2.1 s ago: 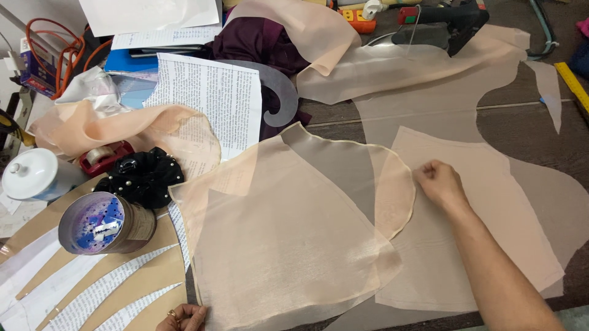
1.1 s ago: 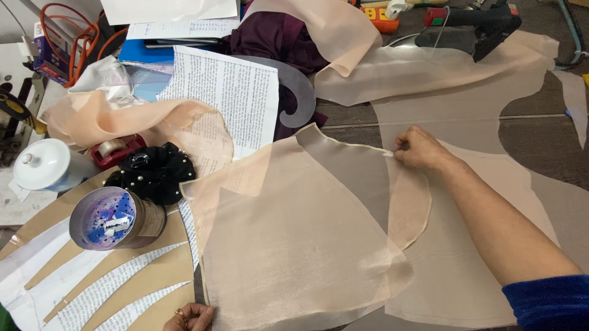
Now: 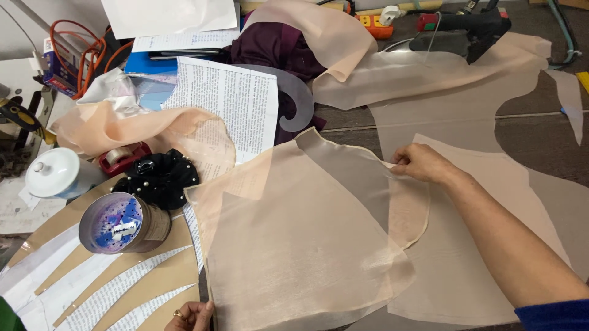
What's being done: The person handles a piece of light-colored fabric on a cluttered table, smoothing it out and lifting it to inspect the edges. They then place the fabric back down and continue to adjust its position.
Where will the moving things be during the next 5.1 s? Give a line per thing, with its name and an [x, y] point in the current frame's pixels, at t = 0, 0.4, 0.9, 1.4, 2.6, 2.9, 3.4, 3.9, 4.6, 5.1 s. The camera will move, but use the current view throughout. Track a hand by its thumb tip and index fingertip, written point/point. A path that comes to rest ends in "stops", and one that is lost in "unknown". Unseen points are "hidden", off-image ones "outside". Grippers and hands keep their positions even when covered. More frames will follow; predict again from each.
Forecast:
sheer peach hemmed fabric piece: [305, 231] [304, 231] [304, 231] [305, 231] [307, 233] [303, 234] [289, 258] [281, 235] [302, 235] [304, 234]
left hand: [213, 301]/[210, 315] [239, 294]/[236, 300] [245, 292]/[242, 299] [219, 287]/[216, 285] [222, 305]/[214, 312] [219, 303]/[224, 298] [238, 304]/[240, 300] [255, 284]/[247, 297] [284, 259]/[278, 263] [291, 259]/[287, 254]
right hand: [392, 170]/[394, 170] [390, 156]/[405, 172] [392, 162]/[400, 173] [401, 171]/[395, 166] [388, 157]/[370, 148] [363, 153]/[348, 151] [265, 190]/[246, 185] [277, 297]/[270, 262] [303, 251]/[290, 254] [300, 258]/[299, 259]

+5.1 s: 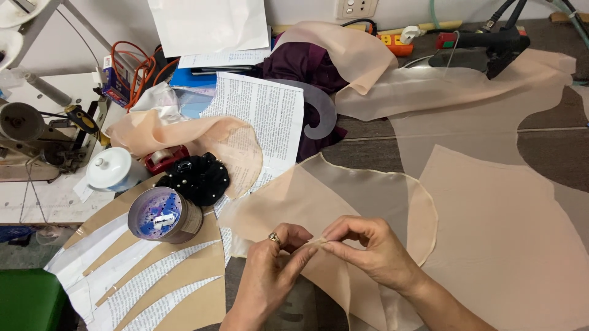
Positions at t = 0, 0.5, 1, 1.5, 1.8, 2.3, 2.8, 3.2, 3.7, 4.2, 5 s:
sheer peach hemmed fabric piece: [327, 225] [340, 236] [348, 226] [352, 224] [354, 224] [319, 187] [283, 185] [309, 196] [314, 199] [317, 198] [316, 169]
left hand: [314, 248]/[310, 244] [283, 248]/[281, 239] [262, 246]/[259, 231] [264, 247]/[263, 240] [267, 249]/[274, 237] [169, 168]/[164, 155] [173, 156]/[179, 149] [209, 184]/[207, 176] [218, 196]/[214, 193] [227, 200]/[234, 196] [175, 142]/[155, 146]
right hand: [323, 246]/[322, 247] [361, 226]/[365, 222] [410, 183]/[418, 172] [418, 184]/[426, 172] [420, 184]/[427, 172] [419, 127]/[435, 108] [410, 100]/[422, 81] [407, 128]/[417, 117] [417, 129]/[428, 117] [427, 128]/[439, 116] [448, 70]/[461, 57]

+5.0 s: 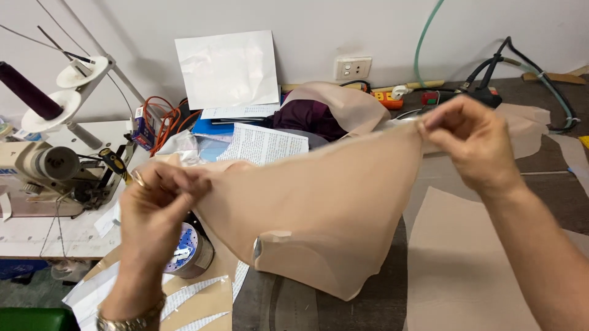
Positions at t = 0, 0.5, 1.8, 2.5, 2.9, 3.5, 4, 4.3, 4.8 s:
sheer peach hemmed fabric piece: [318, 210] [300, 156] [292, 119] [294, 272] [300, 288] [299, 298] stops
left hand: [206, 186]/[192, 190] [181, 110]/[176, 94] [135, 48]/[109, 47] outside outside outside outside outside outside
right hand: [421, 131]/[429, 123] [436, 60]/[423, 51] unknown

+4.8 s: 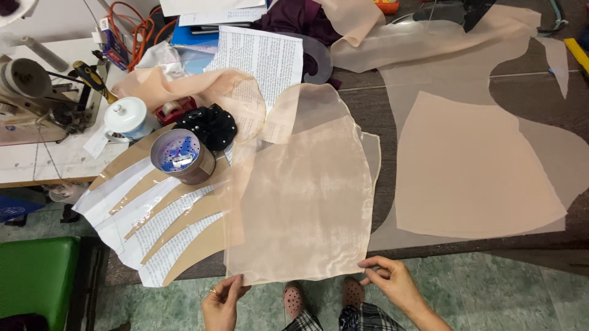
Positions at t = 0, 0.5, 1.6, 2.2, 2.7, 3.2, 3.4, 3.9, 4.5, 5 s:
left hand: [238, 280]/[241, 279] [239, 280]/[238, 275] [216, 258]/[220, 269] [216, 256]/[222, 267] [219, 254]/[216, 272] [221, 255]/[217, 273] [221, 254]/[217, 272] [214, 255]/[215, 271] stops

